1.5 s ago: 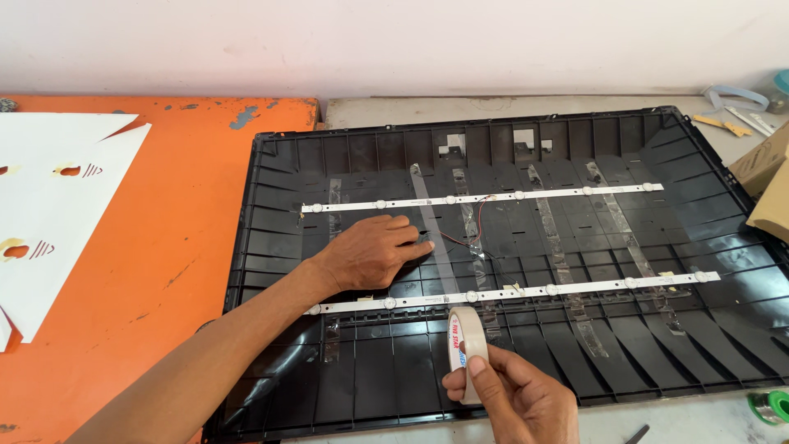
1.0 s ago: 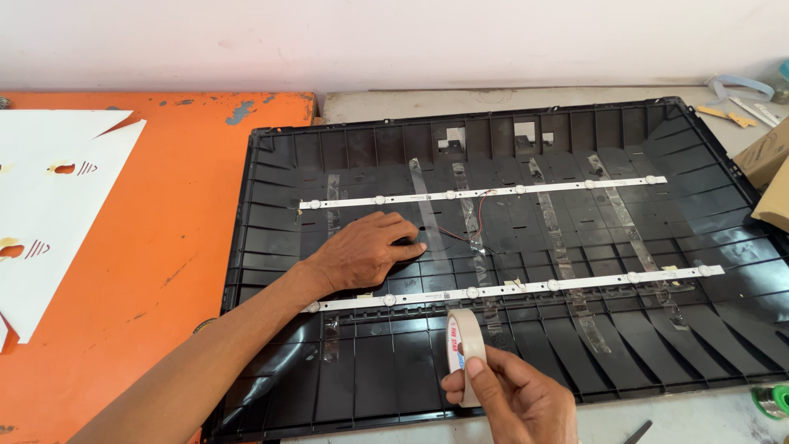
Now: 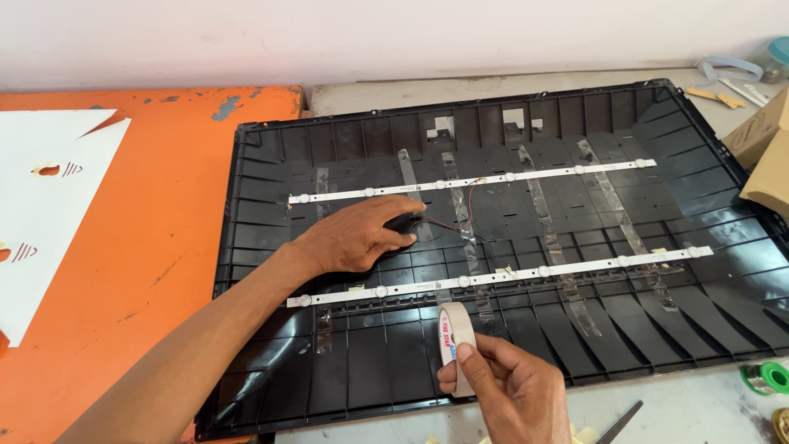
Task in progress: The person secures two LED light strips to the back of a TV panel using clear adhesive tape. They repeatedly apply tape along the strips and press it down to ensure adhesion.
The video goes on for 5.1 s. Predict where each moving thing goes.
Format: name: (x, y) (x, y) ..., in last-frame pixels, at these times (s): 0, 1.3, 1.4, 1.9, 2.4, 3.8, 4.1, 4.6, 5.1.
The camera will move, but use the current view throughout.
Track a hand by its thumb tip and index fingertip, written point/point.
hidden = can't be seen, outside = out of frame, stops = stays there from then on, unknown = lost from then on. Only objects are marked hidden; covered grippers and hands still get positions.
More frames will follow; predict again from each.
roll of clear adhesive tape: (457, 349) (455, 350) (453, 351) (449, 342) (467, 389) (469, 443) (467, 438) (466, 429) (463, 422)
left hand: (402, 248)/(414, 247) (389, 250)/(415, 240) (384, 250)/(415, 230) (371, 252)/(419, 245) (377, 252)/(419, 243) (434, 292)/(415, 241) (436, 306)/(416, 241) (443, 325)/(412, 243) (443, 340)/(412, 245)
right hand: (465, 343)/(462, 340) (458, 336)/(456, 337) (456, 337)/(454, 337) (452, 345)/(453, 349) (484, 399)/(483, 406) outside outside/(480, 434) outside/(480, 429) outside/(474, 425)

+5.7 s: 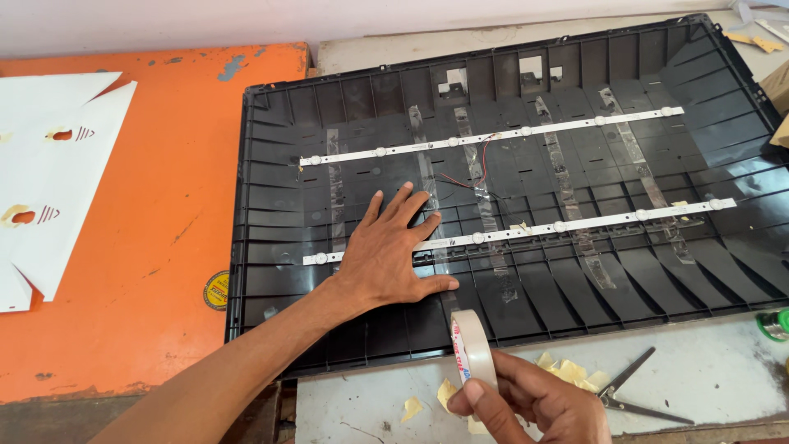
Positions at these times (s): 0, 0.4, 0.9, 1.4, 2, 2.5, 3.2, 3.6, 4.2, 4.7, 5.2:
roll of clear adhesive tape: (473, 360) (483, 342) (519, 287) (514, 292) (499, 304) (494, 326) (478, 344) (486, 354) (483, 355) (477, 340) (490, 337)
left hand: (455, 292)/(431, 220) (453, 261)/(432, 219) (428, 247)/(431, 217) (425, 236)/(431, 224) (444, 228)/(433, 220) (442, 234)/(433, 220) (435, 230)/(437, 220) (438, 245)/(437, 222) (441, 258)/(436, 221) (440, 266)/(434, 220) (439, 267)/(432, 219)
right hand: (477, 388)/(480, 359) (494, 357)/(491, 332) (553, 303)/(531, 283) (546, 293)/(529, 283) (528, 306)/(512, 293) (521, 333)/(511, 316) (500, 354)/(492, 334) (505, 362)/(496, 342) (502, 356)/(497, 342) (493, 346)/(488, 330) (515, 350)/(505, 335)

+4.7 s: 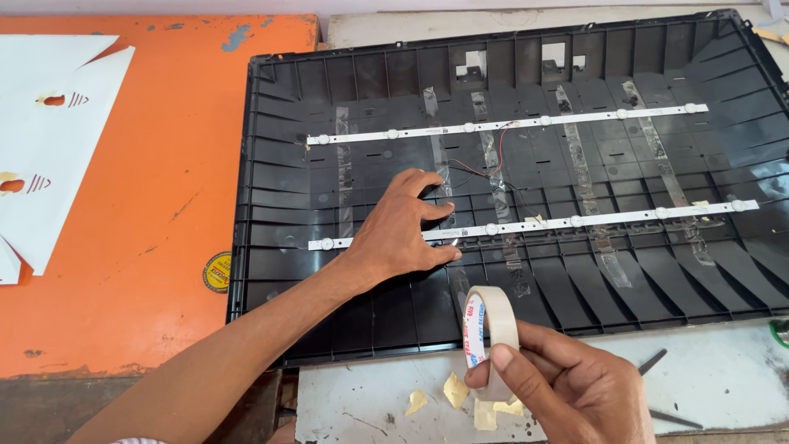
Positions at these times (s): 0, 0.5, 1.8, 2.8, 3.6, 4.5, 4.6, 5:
roll of clear adhesive tape: (491, 343) (503, 340) (499, 351) (483, 403) (493, 404) (497, 408) (498, 412) (490, 416)
left hand: (453, 262)/(449, 214) (452, 264)/(447, 213) (456, 276)/(444, 216) (456, 280)/(449, 212) (465, 294)/(452, 205) (464, 311)/(448, 203) (464, 309)/(451, 198) (467, 413)/(476, 337)
right hand: (509, 350)/(501, 332) (530, 355)/(519, 337) (524, 357)/(520, 338) (495, 416)/(491, 392) (509, 420)/(509, 395) (517, 419)/(518, 392) (517, 422)/(518, 395) (504, 442)/(487, 404)

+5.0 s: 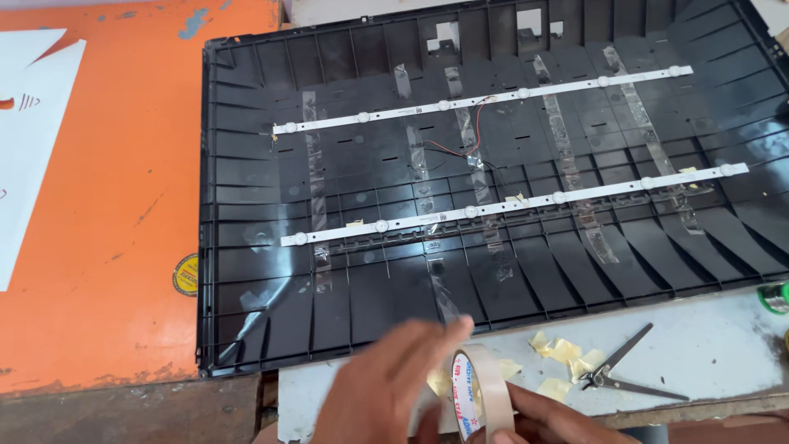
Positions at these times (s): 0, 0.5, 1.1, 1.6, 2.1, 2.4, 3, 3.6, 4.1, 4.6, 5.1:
roll of clear adhesive tape: (481, 397) (473, 392) (474, 375) (445, 335) (441, 321) (441, 323) (444, 326) (445, 332) (446, 341) (427, 344) (415, 351)
small black-handled cutters: (615, 371) (615, 371) (612, 384) (568, 295) (504, 281) (493, 284) (484, 288) (486, 288) (481, 290) (475, 285) (514, 280)
left hand: (451, 400)/(457, 324) outside/(475, 382) (511, 432)/(476, 363) (462, 371)/(411, 290) (452, 357)/(399, 275) (448, 362)/(399, 276) (453, 357)/(399, 274) (448, 366)/(399, 281) (449, 371)/(401, 288) (428, 380)/(381, 306) (414, 392)/(370, 316)
right hand: (495, 422)/(479, 385) outside/(549, 388) (644, 428)/(613, 362) (570, 305)/(547, 251) (489, 294)/(484, 257) (479, 295)/(482, 263) (474, 295)/(477, 266) (474, 295)/(475, 266) (474, 297)/(476, 271) (472, 293)/(475, 269) (515, 301)/(513, 260)

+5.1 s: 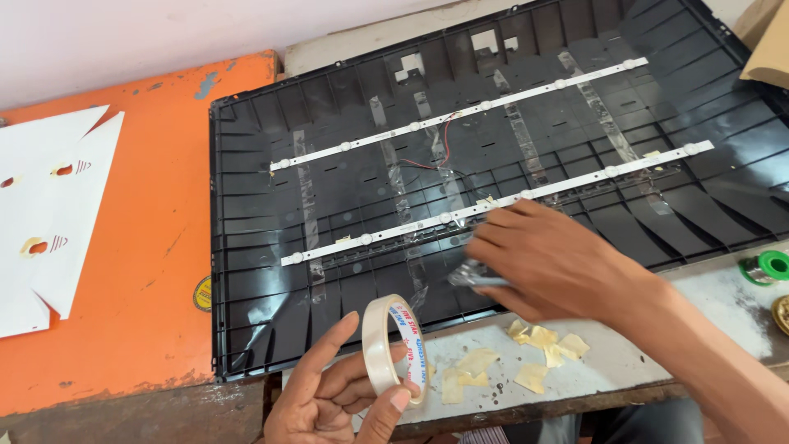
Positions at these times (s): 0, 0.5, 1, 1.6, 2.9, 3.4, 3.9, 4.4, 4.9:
roll of clear adhesive tape: (394, 350) (428, 371) (441, 366) (509, 329) (403, 358) (396, 308) (391, 267) (393, 279) (385, 280)
small black-handled cutters: (471, 275) (536, 363) (533, 333) (533, 333) (533, 333) (533, 333) (545, 332) (486, 267) (438, 259)
left hand: (393, 387)/(353, 321) (447, 420)/(402, 344) (458, 412)/(411, 332) (428, 269)/(421, 265) (434, 405)/(431, 388) (430, 345)/(416, 358) (412, 276)/(412, 293) (416, 289)/(412, 310) (409, 293)/(405, 310)
right hand: (487, 296)/(481, 258) (547, 386)/(547, 335) (457, 397)/(444, 305) (527, 327)/(518, 325) (431, 400)/(439, 351) (579, 381)/(549, 329) (593, 380)/(575, 325) (512, 299)/(516, 260) (454, 286)/(467, 253)

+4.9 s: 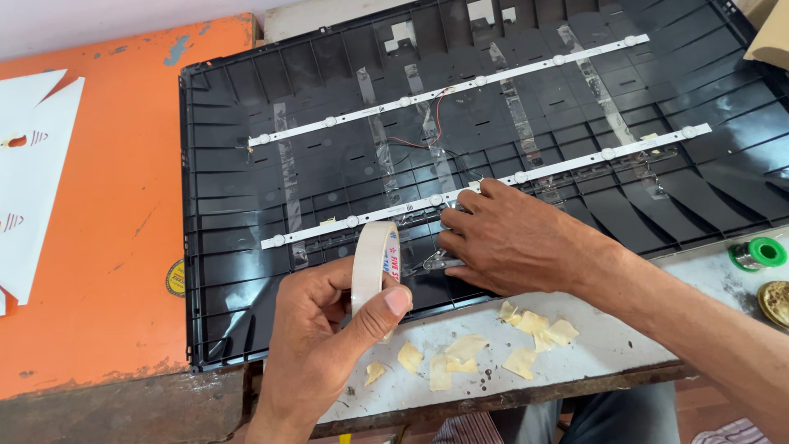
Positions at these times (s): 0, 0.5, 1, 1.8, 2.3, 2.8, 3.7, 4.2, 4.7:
roll of clear adhesive tape: (376, 279) (376, 279) (375, 277) (375, 281) (377, 284) (372, 283) (334, 312) (330, 333) (365, 325)
small black-handled cutters: (438, 260) (431, 259) (427, 260) (422, 263) (417, 263) (419, 262) (456, 250) (495, 360) hidden
left hand: (402, 295)/(398, 311) (403, 297)/(398, 316) (404, 297)/(397, 316) (405, 304)/(399, 322) (408, 309)/(403, 321) (400, 307)/(395, 323) (365, 366)/(361, 367) (380, 395)/(361, 386) (378, 366)/(381, 345)
right hand: (449, 279)/(462, 245) (449, 275)/(464, 244) (443, 277)/(461, 248) (438, 277)/(469, 252) (433, 280)/(461, 253) (437, 280)/(467, 253) (477, 278)/(485, 234) (508, 380)/(509, 322) (451, 350)/(440, 297)

